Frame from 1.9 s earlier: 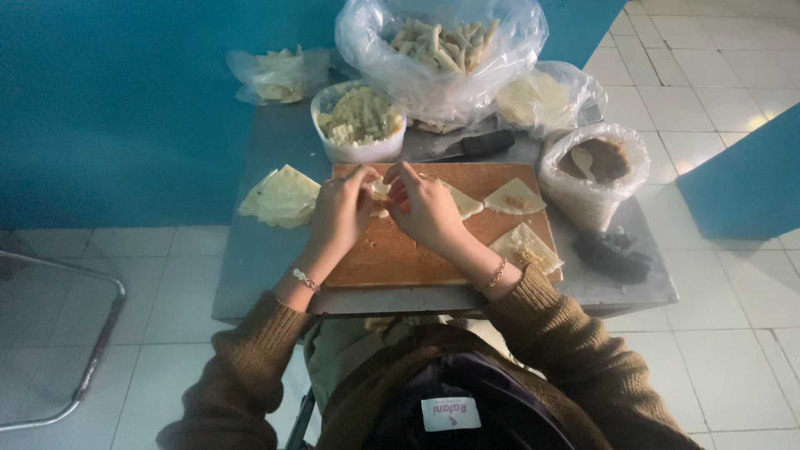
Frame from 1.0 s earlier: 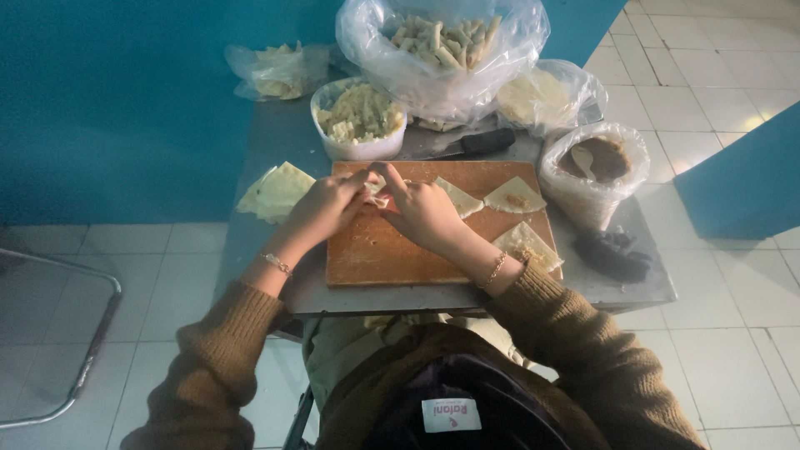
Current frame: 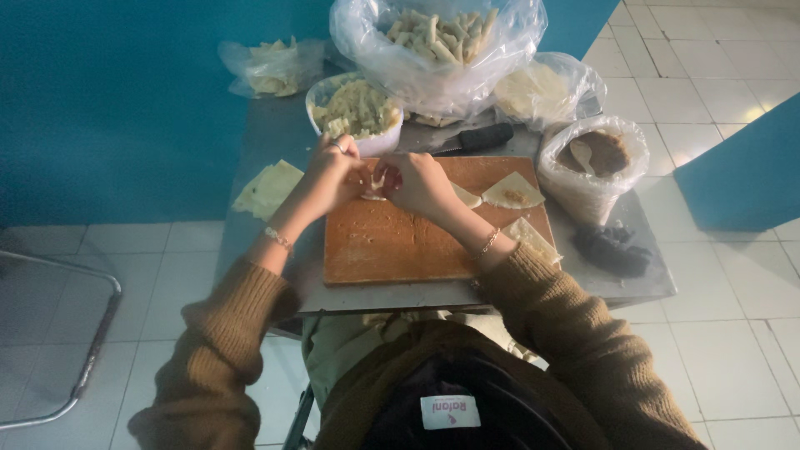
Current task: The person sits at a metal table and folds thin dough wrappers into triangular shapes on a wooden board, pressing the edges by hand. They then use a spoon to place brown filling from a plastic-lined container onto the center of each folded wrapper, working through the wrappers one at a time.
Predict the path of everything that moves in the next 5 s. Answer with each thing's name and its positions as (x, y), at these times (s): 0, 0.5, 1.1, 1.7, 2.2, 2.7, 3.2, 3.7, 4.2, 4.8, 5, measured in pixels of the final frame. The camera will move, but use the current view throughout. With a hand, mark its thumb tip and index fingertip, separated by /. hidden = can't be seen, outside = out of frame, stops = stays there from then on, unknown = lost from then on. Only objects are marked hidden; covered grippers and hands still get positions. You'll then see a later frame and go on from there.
triangular dough wrapper with brown filling: (374, 188) (373, 184) (373, 178) (376, 167) (382, 158) hidden hidden hidden hidden hidden hidden
triangular dough wrapper with brown filling: (465, 196) (465, 196) (465, 196) (465, 196) (465, 196) (465, 196) (442, 197) (442, 198) (438, 197) (441, 194) (437, 190)
left hand: (368, 190)/(369, 174) (370, 195)/(366, 186) (372, 186)/(369, 185) (352, 179)/(372, 170) (358, 172)/(366, 163) (411, 203)/(400, 195) (420, 195)/(420, 188) (435, 208)/(441, 186) (429, 217)/(439, 188) (434, 202)/(424, 197) (430, 196)/(421, 197)
right hand: (377, 189)/(380, 181) (374, 196)/(377, 188) (374, 192)/(373, 186) (391, 179)/(385, 171) (392, 158)/(386, 138) (454, 156)/(454, 146) (459, 203)/(467, 191) (444, 203)/(449, 159) (455, 212)/(448, 162) (450, 216)/(441, 164) (448, 202)/(442, 166)

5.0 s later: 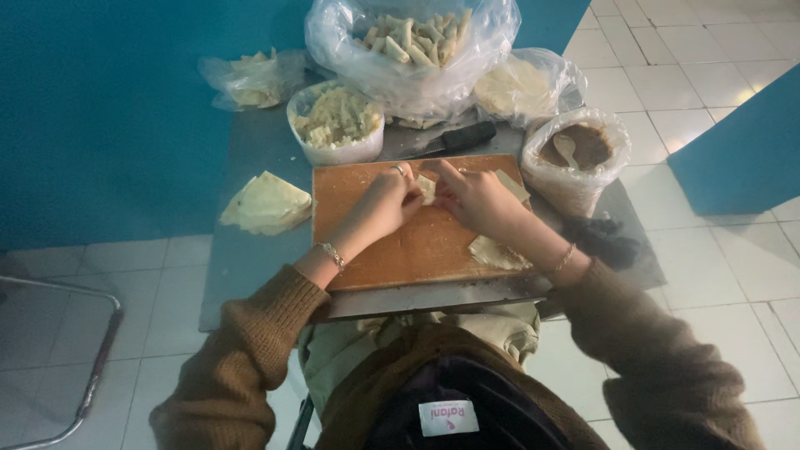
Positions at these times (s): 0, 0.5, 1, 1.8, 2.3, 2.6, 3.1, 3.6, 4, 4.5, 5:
triangular dough wrapper with brown filling: (426, 191) (424, 191) (423, 190) (419, 183) (420, 173) (418, 169) (447, 99) hidden hidden hidden hidden
triangular dough wrapper with brown filling: (498, 252) (498, 252) (498, 252) (498, 252) (498, 252) (498, 252) (498, 252) (498, 252) (516, 245) stops
left hand: (421, 198)/(412, 200) (418, 195)/(410, 187) (425, 199)/(412, 197) (401, 192)/(404, 193) (397, 184)/(404, 177) (391, 182)/(401, 153) (440, 239)/(441, 228) (475, 262)/(465, 254) (483, 255)/(483, 249) (508, 269)/(506, 247) (487, 259)/(496, 254)
right hand: (438, 203)/(430, 167) (437, 197)/(428, 192) (432, 208)/(429, 195) (435, 189)/(425, 181) (435, 179)/(427, 170) (431, 175)/(425, 166) (459, 98)/(448, 83) (534, 214)/(533, 202) (531, 261)/(539, 256) (517, 261)/(515, 244) (514, 283)/(512, 253)

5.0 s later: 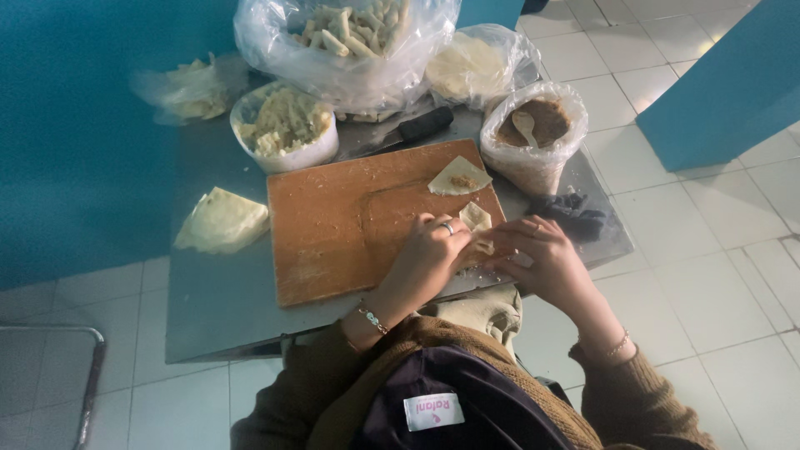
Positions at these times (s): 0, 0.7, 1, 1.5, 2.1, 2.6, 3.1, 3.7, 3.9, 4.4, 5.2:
triangular dough wrapper with brown filling: (478, 230) (475, 222) (475, 221) (474, 217) (474, 213) (472, 202) (461, 193) (443, 102) (399, 8) hidden hidden
left hand: (463, 245)/(472, 239) (468, 232)/(467, 228) (471, 246)/(463, 233) (463, 240)/(468, 233) (460, 229)/(465, 225) (444, 224)/(456, 193) (436, 199)/(435, 185) (427, 182)/(414, 180) (433, 182)/(418, 174) (435, 180)/(430, 177) (443, 170)/(450, 151)
right hand: (493, 266)/(487, 237) (486, 232)/(486, 229) (483, 249)/(484, 231) (488, 238)/(479, 227) (481, 232)/(482, 220) (489, 218)/(469, 200) (483, 206)/(457, 182) (459, 114)/(456, 89) (420, 13)/outside (489, 176)/(502, 176) (476, 176)/(479, 168)

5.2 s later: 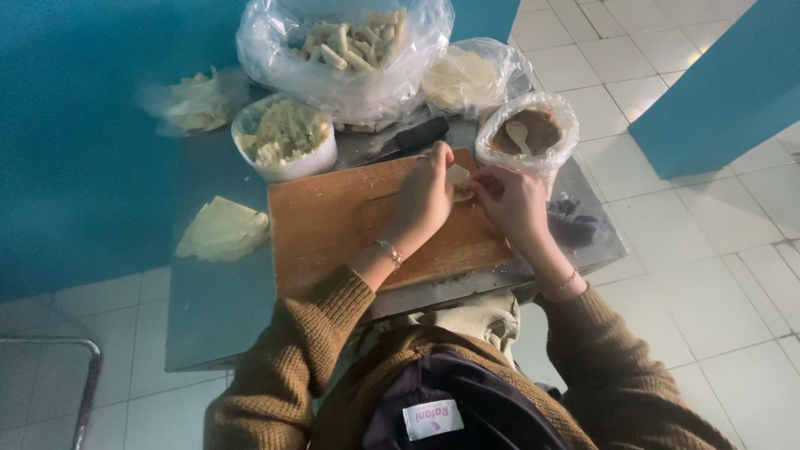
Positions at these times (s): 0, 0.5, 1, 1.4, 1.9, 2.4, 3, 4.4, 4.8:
triangular dough wrapper with brown filling: (459, 184) (461, 185) (460, 188) (458, 182) (458, 175) (457, 175) (467, 180) (453, 165) (446, 159)
left hand: (440, 179)/(446, 160) (451, 191)/(460, 169) (448, 193)/(465, 171) (453, 180)/(457, 169) (451, 171)/(465, 162) (445, 171)/(444, 173) (448, 182)/(453, 179) (440, 169)/(442, 169) (428, 165)/(441, 139)
right hand: (473, 184)/(475, 176) (474, 184)/(470, 174) (476, 191)/(465, 178) (470, 200)/(467, 182) (463, 185)/(463, 172) (464, 181)/(469, 174) (473, 187)/(472, 173) (468, 180)/(458, 169) (469, 170)/(449, 155)

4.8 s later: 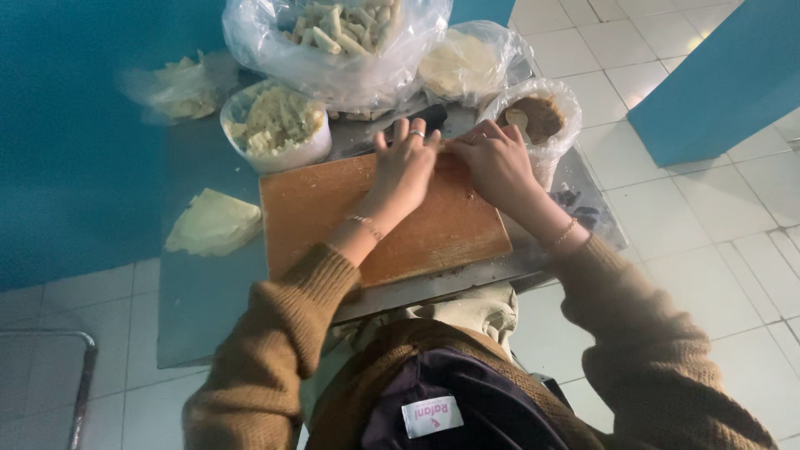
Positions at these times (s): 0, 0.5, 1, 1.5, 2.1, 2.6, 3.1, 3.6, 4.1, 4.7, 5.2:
triangular dough wrapper with brown filling: (444, 148) (447, 139) (417, 106) hidden hidden hidden hidden hidden hidden hidden hidden
small stack of pale dough wrappers: (214, 221) (214, 221) (214, 221) (214, 221) (226, 211) (215, 216) (370, 243) (419, 224) (447, 208) (452, 207) (425, 223)
small stack of pale dough wrappers: hidden hidden hidden hidden hidden hidden (391, 281) (382, 329) (380, 336) (351, 333) (386, 271)
left hand: (425, 153)/(438, 127) (232, 222)/(224, 205) (237, 228)/(199, 214) (239, 213)/(212, 207) (224, 210)/(213, 204) (208, 219)/(192, 195) (346, 249)/(340, 220) (342, 240)/(336, 240) (363, 353)/(382, 319) (349, 352)/(340, 328) (393, 278)/(393, 262)
right hand: (467, 159)/(446, 144) (464, 143)/(447, 138) (434, 111)/(424, 98) (394, 157)/(373, 110) (418, 226)/(409, 196) (400, 247)/(388, 223) (399, 264)/(392, 248) (448, 223)/(433, 213) (465, 203)/(462, 172) (480, 199)/(478, 173) (420, 285)/(405, 235)

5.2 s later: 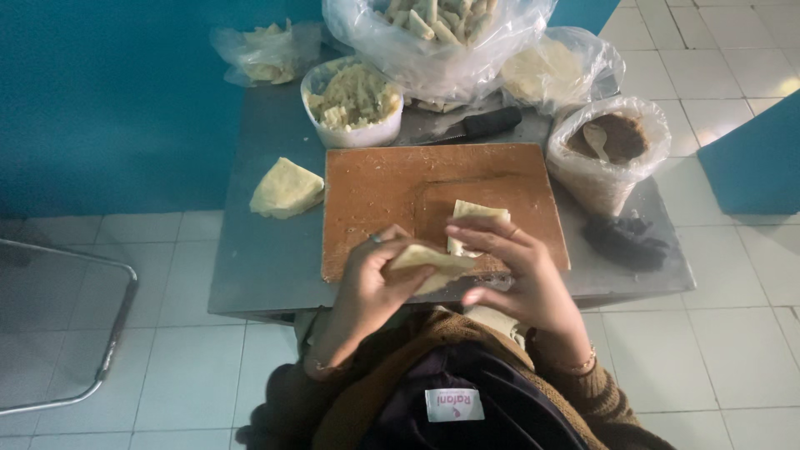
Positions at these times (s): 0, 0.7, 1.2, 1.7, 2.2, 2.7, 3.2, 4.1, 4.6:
small stack of pale dough wrappers: (478, 225) (476, 232) (468, 231) (427, 228) (422, 224) (427, 234) (426, 236) (415, 254) (403, 248)
small stack of pale dough wrappers: (428, 265) (404, 231) (411, 227) hidden hidden hidden hidden hidden hidden
single thin dough wrapper: hidden hidden hidden hidden hidden hidden hidden (442, 226) (572, 188)
left hand: (432, 273)/(434, 257) (398, 240)/(404, 207) (379, 231)/(416, 207) (414, 249)/(422, 231) (420, 246)/(424, 215) (428, 261)/(416, 206) (441, 265)/(407, 206) (424, 244)/(422, 224) (401, 235)/(399, 215)
right hand: (460, 286)/(455, 234) (483, 237)/(498, 202) (488, 231)/(505, 215) (448, 230)/(450, 219) (439, 251)/(437, 234) (444, 253)/(441, 243) (446, 246)/(448, 238) (440, 239)/(442, 233) (583, 185)/(577, 184)

